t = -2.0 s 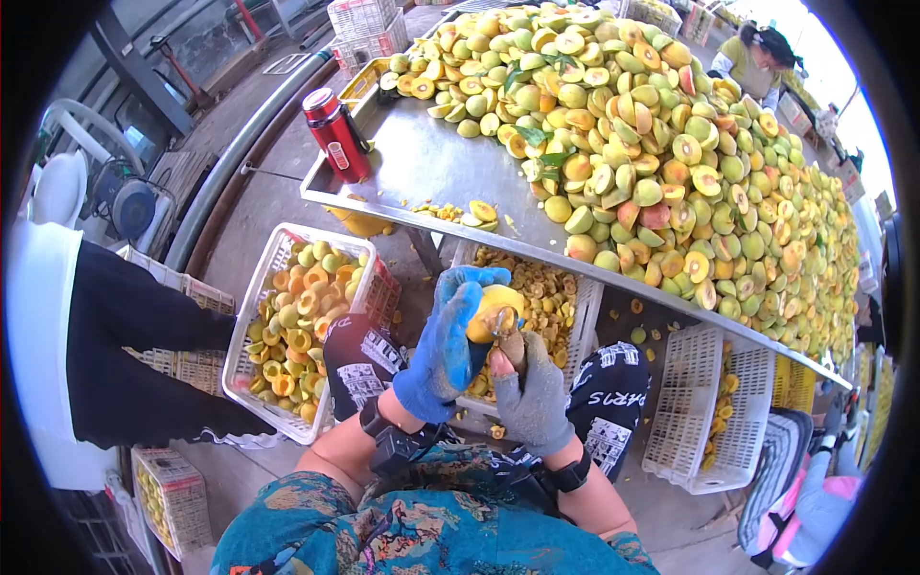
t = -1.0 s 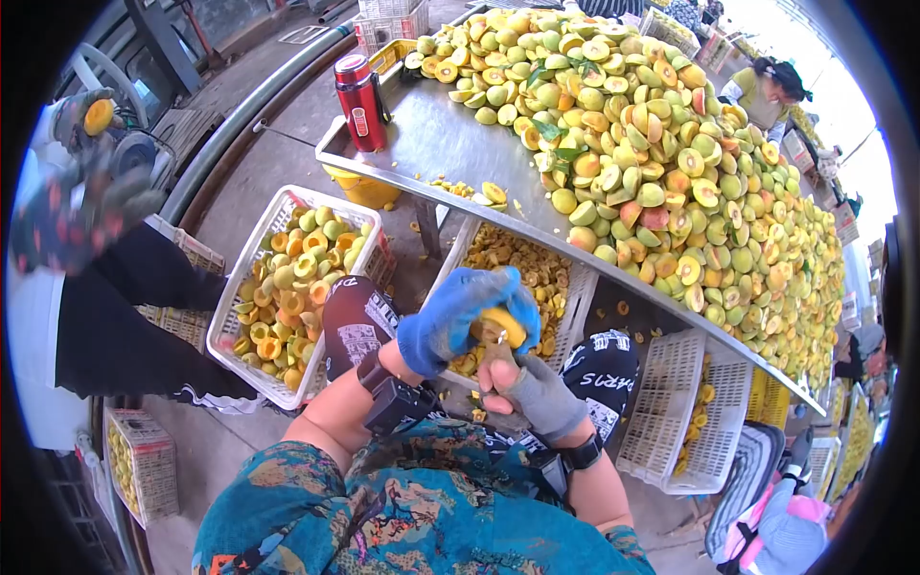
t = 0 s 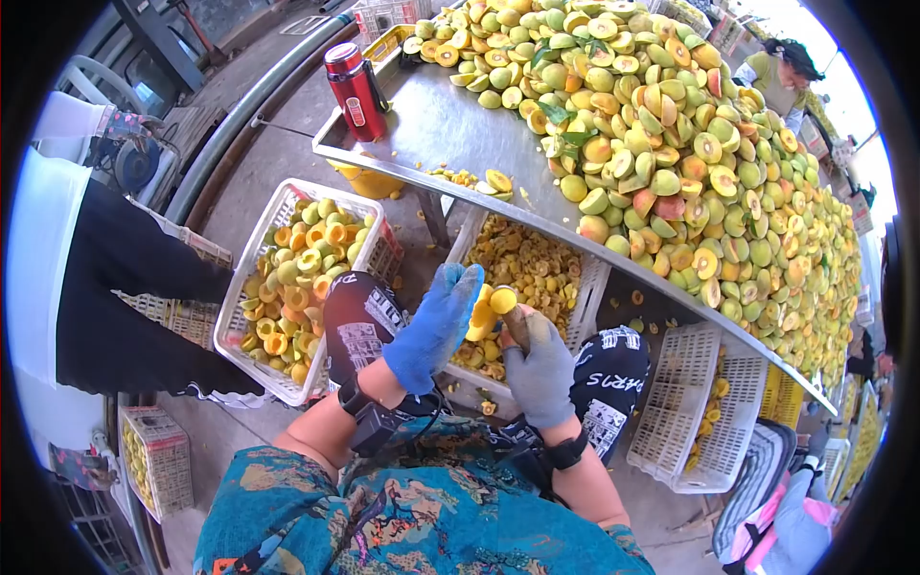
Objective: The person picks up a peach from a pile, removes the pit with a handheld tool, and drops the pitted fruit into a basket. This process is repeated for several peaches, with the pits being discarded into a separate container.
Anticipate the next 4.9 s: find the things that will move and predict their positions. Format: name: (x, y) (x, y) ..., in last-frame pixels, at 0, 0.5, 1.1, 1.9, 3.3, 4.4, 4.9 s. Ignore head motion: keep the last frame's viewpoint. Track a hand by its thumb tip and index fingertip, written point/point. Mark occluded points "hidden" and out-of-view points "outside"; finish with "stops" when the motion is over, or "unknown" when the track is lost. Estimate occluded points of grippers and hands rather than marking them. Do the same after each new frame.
wooden-handled pitting tool: (513, 319) (535, 318) (532, 310) (490, 338) (539, 308) (519, 313) (522, 314)
yellow peach half: (497, 181) (497, 181) (523, 177) (484, 302) (500, 315) hidden hidden
yellow-green peach half: (574, 188) (574, 188) (574, 188) (574, 188) (574, 188) (574, 188) (545, 198)
left hand: (477, 310)/(478, 269) (342, 212)/(328, 194) (527, 182)/(517, 165) (445, 267)/(496, 281) (497, 311)/(511, 291) (310, 250)/(303, 213) (577, 194)/(589, 184)
right hand: (506, 333)/(522, 308) (530, 334)/(544, 316) (524, 326)/(540, 308) (471, 354)/(487, 328) (520, 319)/(524, 307) (514, 326)/(528, 310) (516, 325)/(529, 314)

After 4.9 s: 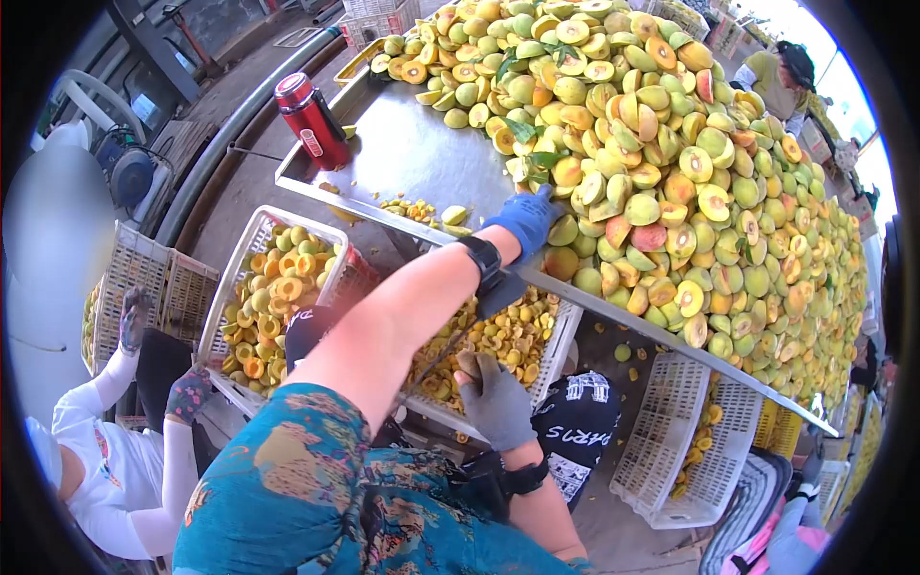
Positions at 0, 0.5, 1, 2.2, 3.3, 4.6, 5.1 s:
wooden-handled pitting tool: (469, 362) (462, 354) (367, 389) (397, 403) (421, 390) (437, 369) (406, 380)
yellow-green peach half: (497, 233) (434, 261) (325, 367) (383, 373) (413, 348) (366, 359) (372, 367)
left hand: (541, 223)/(557, 211) (418, 234)/(448, 240) (281, 358)/(340, 329) (364, 353)/(391, 349) (397, 314)/(430, 321) (343, 343)/(377, 334) (372, 371)/(372, 343)
right hand: (460, 374)/(477, 361) (447, 373)/(467, 349) (350, 405)/(373, 381) (384, 421)/(394, 405) (402, 406)/(409, 402) (419, 391)/(437, 374) (398, 395)/(411, 371)

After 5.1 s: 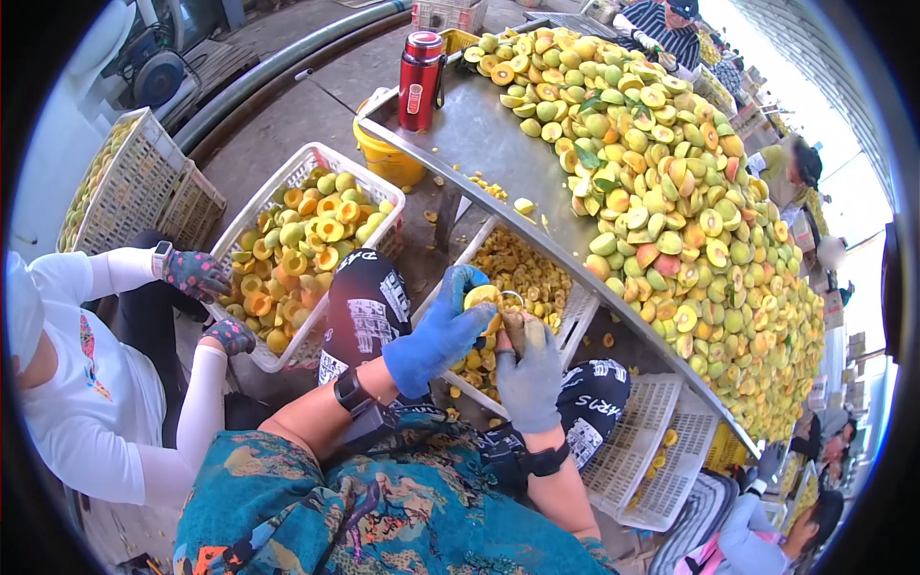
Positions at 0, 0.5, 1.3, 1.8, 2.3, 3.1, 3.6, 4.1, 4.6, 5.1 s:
wooden-handled pitting tool: (513, 322) (528, 329) (527, 323) (526, 320) (524, 318) (522, 328) (557, 313) hidden hidden hidden
green peach half: hidden hidden hidden hidden hidden hidden (611, 249) (486, 342) (470, 332) (526, 299)
left hand: (489, 308)/(487, 285) (370, 210)/(361, 169) (670, 259)/(682, 253) (576, 214)/(589, 195) (677, 262)/(696, 236) (602, 254)/(615, 252) (606, 267)/(615, 230) (490, 365)/(493, 308) (479, 353)/(478, 311) (534, 315)/(526, 270)
right hand: (501, 336)/(521, 315) (522, 335)/(531, 330) (523, 328)/(525, 319) (521, 328)/(529, 324) (519, 327)/(525, 317) (519, 334)/(526, 330) (557, 316)/(541, 317) (511, 333)/(486, 331) (496, 344)/(469, 330) (539, 307)/(518, 292)

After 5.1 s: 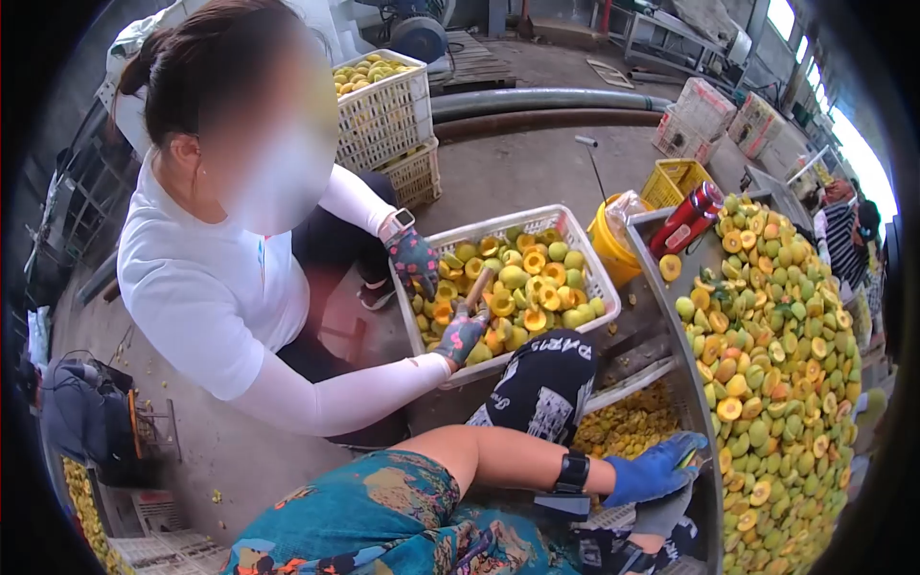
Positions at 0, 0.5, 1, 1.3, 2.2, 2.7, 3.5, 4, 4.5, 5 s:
wooden-handled pitting tool: hidden hidden hidden hidden hidden hidden (663, 478) (649, 476) (640, 474) (636, 476)
green peach half: (690, 457) (668, 410) (655, 408) hidden hidden hidden (674, 447) (674, 454) (665, 455) (660, 455)
left hand: (689, 472)/(701, 437) (672, 420)/(669, 396) (670, 413)/(653, 391) (661, 415)/(651, 393) (662, 445)/(666, 417) (668, 441)/(667, 432) (682, 431)/(691, 428) (680, 417)/(684, 437) (680, 408)/(675, 447) (687, 447)/(660, 466)
right hand: (692, 467)/(681, 447) (672, 425)/(669, 416) (650, 407)/(655, 402) (644, 404)/(653, 399) (642, 419)/(660, 409) (642, 463)/(668, 447) (647, 484)/(662, 475) (633, 483)/(652, 476) (622, 484)/(624, 479) (622, 486)/(614, 491)

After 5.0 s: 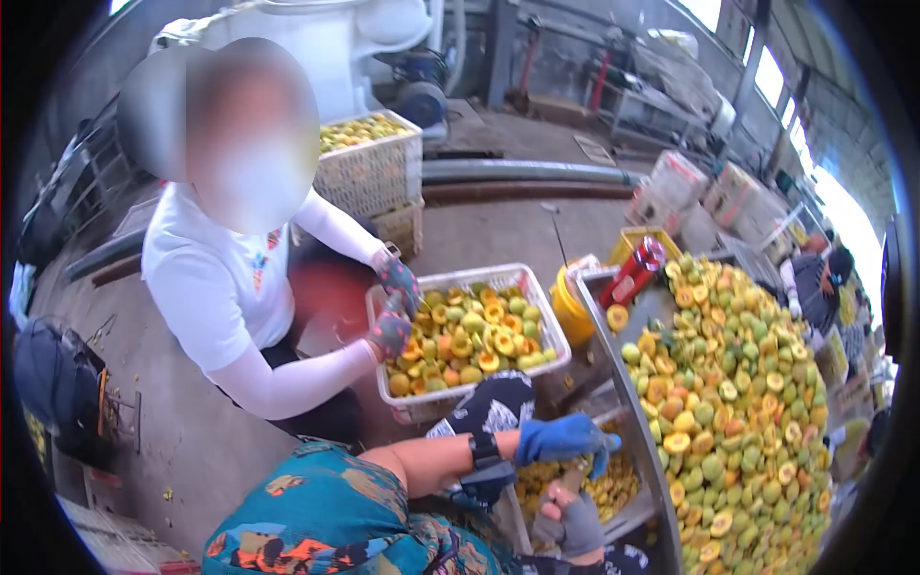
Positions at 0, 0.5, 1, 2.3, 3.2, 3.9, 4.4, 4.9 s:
wooden-handled pitting tool: (571, 482) (588, 489) (602, 497) (604, 489) (641, 494) (585, 485) (582, 490) (579, 503)
green peach half: (589, 457) (610, 470) (597, 460) hidden hidden hidden hidden hidden
green peach half: hidden hidden hidden hidden (634, 486) (603, 463) (605, 470) (601, 487)
left hand: (614, 447)/(592, 470) (643, 444)/(623, 477) (595, 476)/(607, 459) (585, 363)/(592, 341) (616, 491)/(643, 483) (605, 445)/(618, 447) (616, 433)/(620, 467) (630, 465)/(605, 493)
right hand: (557, 490)/(550, 496) (587, 494)/(576, 500) (589, 502)/(589, 496) (599, 490)/(602, 491) (643, 498)/(627, 488) (570, 485)/(587, 481) (566, 491)/(576, 485) (565, 506)/(553, 516)

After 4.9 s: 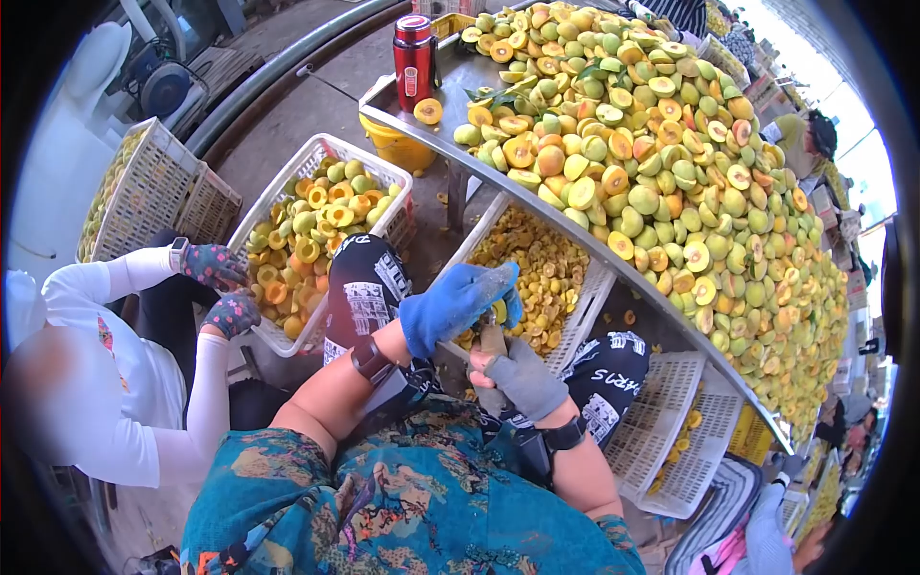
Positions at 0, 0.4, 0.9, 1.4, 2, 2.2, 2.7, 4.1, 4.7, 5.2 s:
wooden-handled pitting tool: (492, 339) (504, 329) (530, 294) (532, 289) (522, 293) (529, 292) (533, 292) (508, 318) (563, 317) (555, 285)
green peach half: (496, 310) (510, 286) (501, 275) (490, 271) hidden hidden hidden hidden hidden hidden
yellow peach half: hidden hidden hidden hidden hidden hidden (506, 201) (513, 286) hidden hidden
left hand: (510, 266)/(512, 312) (508, 247)/(533, 278) (494, 248)/(501, 257) (479, 243)/(485, 248) (549, 169)/(558, 143) (554, 167)/(562, 152) (508, 188)/(518, 175) (509, 235)/(531, 263) (370, 187)/(358, 167) (554, 148)/(561, 134)
right hand: (474, 355)/(474, 370) (497, 337)/(478, 347) (524, 299)/(527, 297) (527, 294)/(533, 297) (515, 297)/(523, 296) (522, 297)/(530, 298) (521, 301)/(527, 301) (515, 318)/(499, 350) (593, 298)/(548, 332) (549, 288)/(536, 296)

